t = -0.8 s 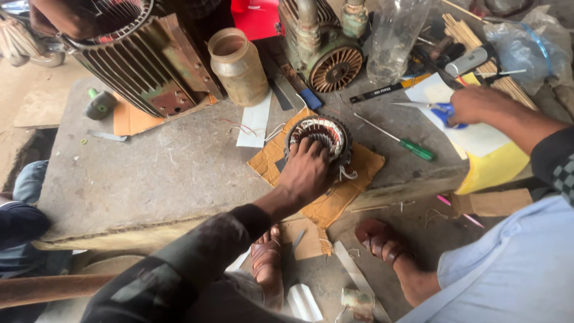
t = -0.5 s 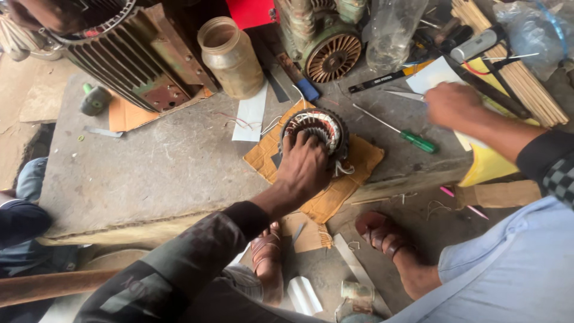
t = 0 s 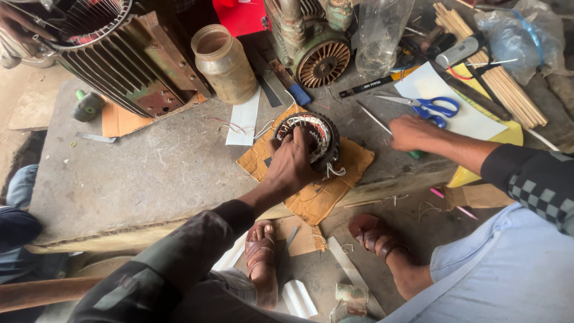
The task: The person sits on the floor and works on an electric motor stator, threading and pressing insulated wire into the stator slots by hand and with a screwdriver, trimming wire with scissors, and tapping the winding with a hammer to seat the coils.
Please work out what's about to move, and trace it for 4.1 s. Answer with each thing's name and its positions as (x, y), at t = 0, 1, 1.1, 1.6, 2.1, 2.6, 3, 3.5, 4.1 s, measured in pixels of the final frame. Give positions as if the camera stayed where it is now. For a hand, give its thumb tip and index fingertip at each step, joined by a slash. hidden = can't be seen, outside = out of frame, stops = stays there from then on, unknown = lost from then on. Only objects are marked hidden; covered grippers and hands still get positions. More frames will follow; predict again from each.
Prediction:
green-handled screwdriver: (389, 132) (376, 136) stops
left hand: (326, 178)/(305, 135) (325, 175)/(308, 137) (325, 176)/(309, 137) (324, 184)/(305, 150) (321, 185)/(305, 157) (323, 175)/(305, 148) (332, 172)/(309, 134) (332, 171)/(310, 127) (326, 175)/(309, 125)
right hand: (384, 143)/(398, 134) (387, 148)/(389, 138) (402, 135)/(403, 127) (414, 42)/(435, 9) (402, 60)/(414, 29) (390, 20)/(411, 27) outside outside (447, 61)/(443, 87)

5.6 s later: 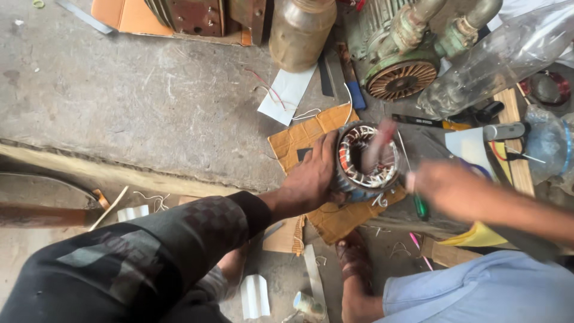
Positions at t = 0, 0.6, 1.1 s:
red-headed hammer: (409, 175) (411, 170) (410, 160)
right hand: (409, 177)/(424, 183) (415, 181)/(433, 190) (421, 179)/(444, 178)

